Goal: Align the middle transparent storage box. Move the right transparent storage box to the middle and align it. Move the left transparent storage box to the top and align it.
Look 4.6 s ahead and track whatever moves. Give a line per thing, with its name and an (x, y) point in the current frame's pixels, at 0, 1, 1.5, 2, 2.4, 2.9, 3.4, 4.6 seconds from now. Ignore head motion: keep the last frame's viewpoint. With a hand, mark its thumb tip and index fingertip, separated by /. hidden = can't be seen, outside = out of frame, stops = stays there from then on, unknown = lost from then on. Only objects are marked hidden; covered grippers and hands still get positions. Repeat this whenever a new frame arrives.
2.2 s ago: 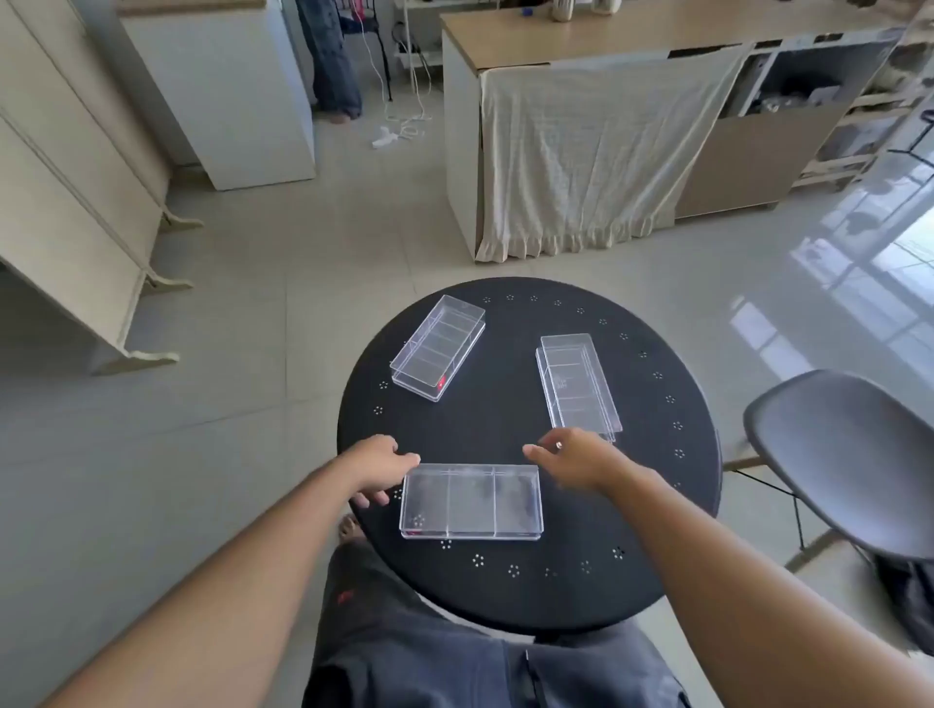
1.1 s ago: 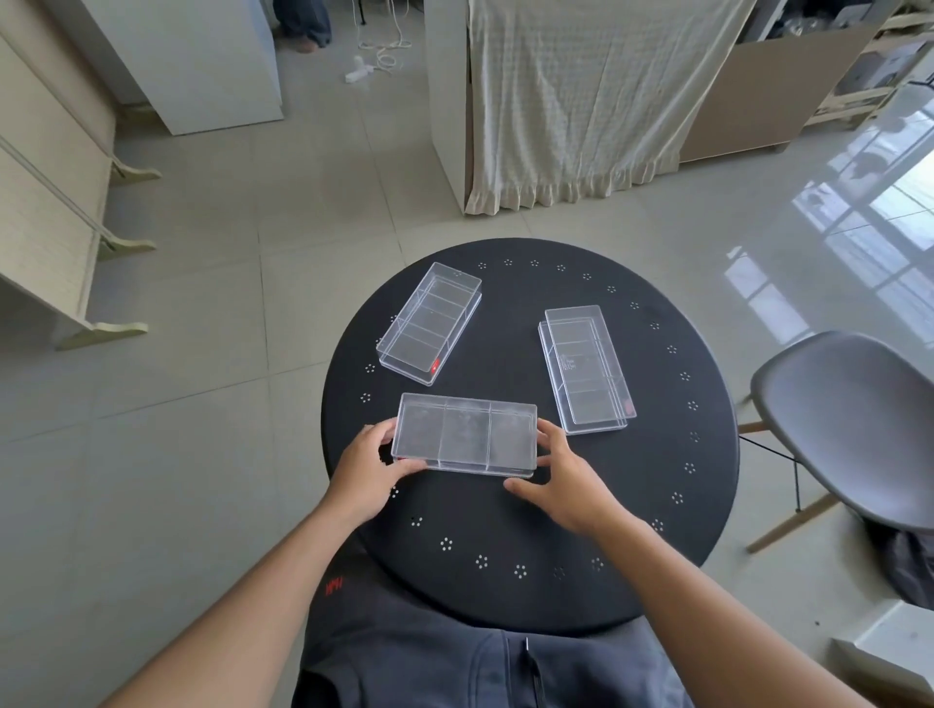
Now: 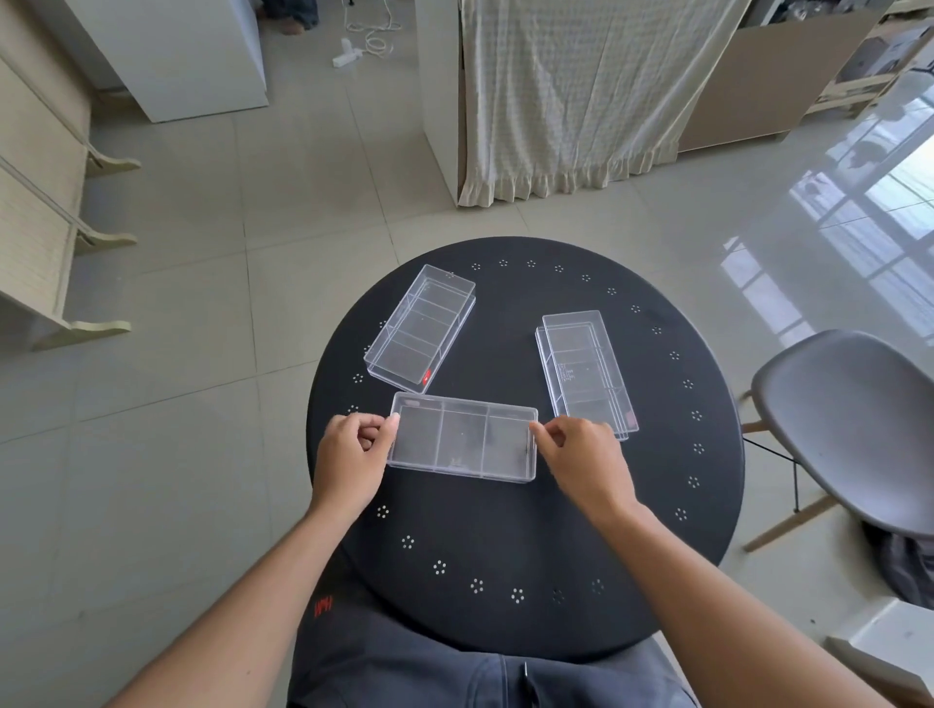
transparent storage box: (587, 374) (580, 392) (599, 373) (599, 397) (592, 398) stops
transparent storage box: (420, 328) (420, 328) (420, 328) (420, 328) (420, 328) (427, 323) (437, 336) (452, 325)
left hand: (392, 418)/(388, 432) (533, 387)/(513, 367) (548, 385)/(529, 357) (547, 374)/(536, 384) (514, 351)/(509, 345) (431, 367)/(393, 321) (394, 354)/(363, 329) (398, 327)/(390, 316)
right hand: (536, 422)/(542, 447) (619, 441)/(653, 381) (636, 425)/(680, 370) (663, 406)/(663, 436) (662, 393)/(675, 388) (541, 322)/(553, 309) (499, 354)/(506, 341) (489, 324)/(481, 308)

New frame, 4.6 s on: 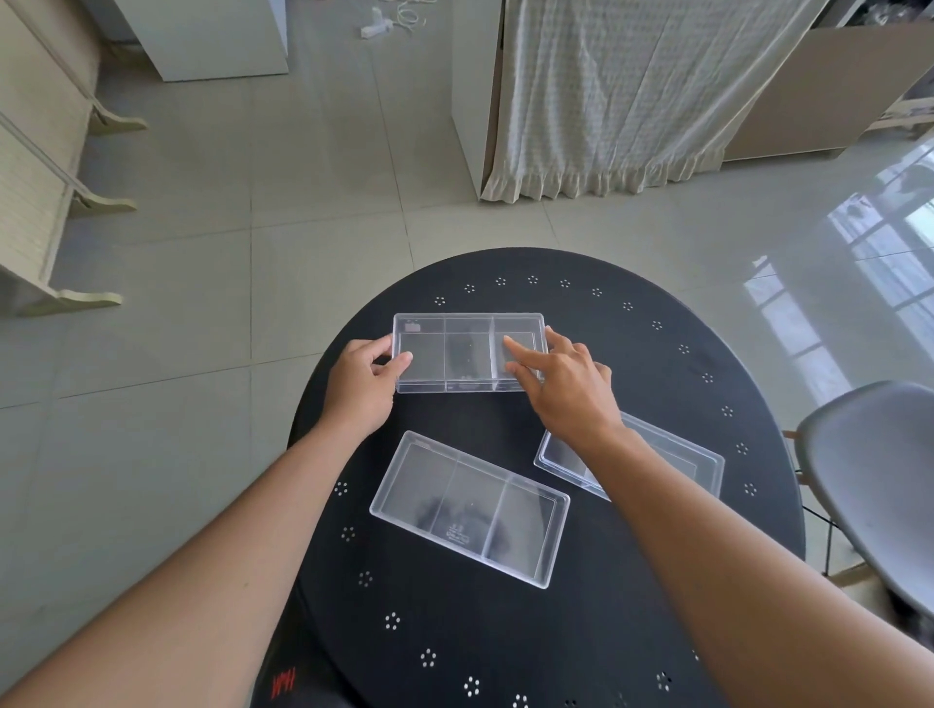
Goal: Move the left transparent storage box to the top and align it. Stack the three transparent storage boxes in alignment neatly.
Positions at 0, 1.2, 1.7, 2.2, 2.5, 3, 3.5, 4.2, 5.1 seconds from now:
transparent storage box: (470, 508) (470, 508) (470, 508) (470, 508) (470, 508) (470, 508) (466, 512) (460, 498) (470, 458)
transparent storage box: (633, 458) (633, 458) (638, 468) (560, 427) (495, 406) (470, 402) (470, 410) (470, 410) (473, 380)
transparent storage box: (468, 352) (476, 323) stops
left hand: (405, 352)/(396, 336) (517, 413)/(534, 388) (595, 487)/(584, 431) (519, 446)/(510, 402) (452, 426)/(449, 387) (430, 430)/(425, 382) (396, 525)/(414, 483) (392, 507)/(409, 465) (450, 398)/(421, 342)
right hand: (514, 361)/(506, 338) (648, 419)/(650, 404) (681, 505)/(677, 466) (608, 463)/(597, 424) (544, 432)/(532, 396) (513, 429)/(514, 378) (529, 537)/(529, 489) (517, 527)/(526, 470) (502, 394)/(537, 354)

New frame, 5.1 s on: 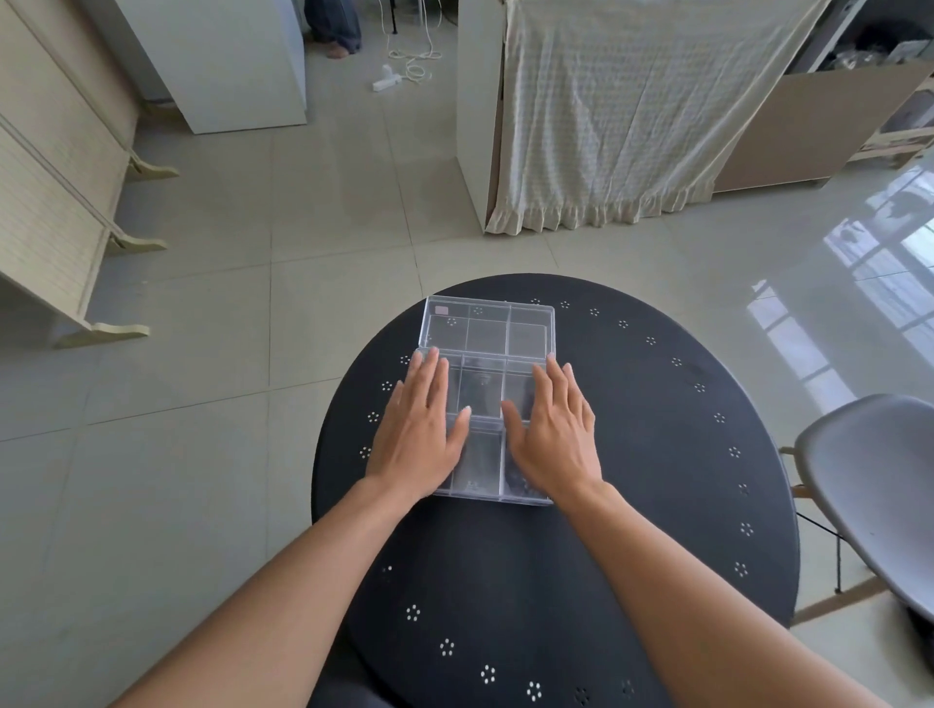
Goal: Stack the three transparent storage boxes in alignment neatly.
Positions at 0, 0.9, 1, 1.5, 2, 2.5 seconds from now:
transparent storage box: (482, 460) (484, 479) (484, 479) (480, 483) (481, 525) (495, 526)
transparent storage box: (483, 388) (476, 405) (476, 405) (476, 409) (479, 446) (491, 444)
transparent storage box: (487, 330) (487, 330) (487, 330) (473, 345) (479, 376) (490, 376)
left hand: (464, 405)/(437, 356) (467, 406)/(431, 363) (453, 398)/(415, 354) (434, 401)/(406, 359) (436, 434)/(406, 385) (469, 404)/(443, 359)
right hand: (510, 401)/(541, 366) (497, 402)/(519, 356) (501, 399)/(526, 351) (526, 400)/(543, 358) (529, 437)/(550, 390) (618, 438)/(640, 403)

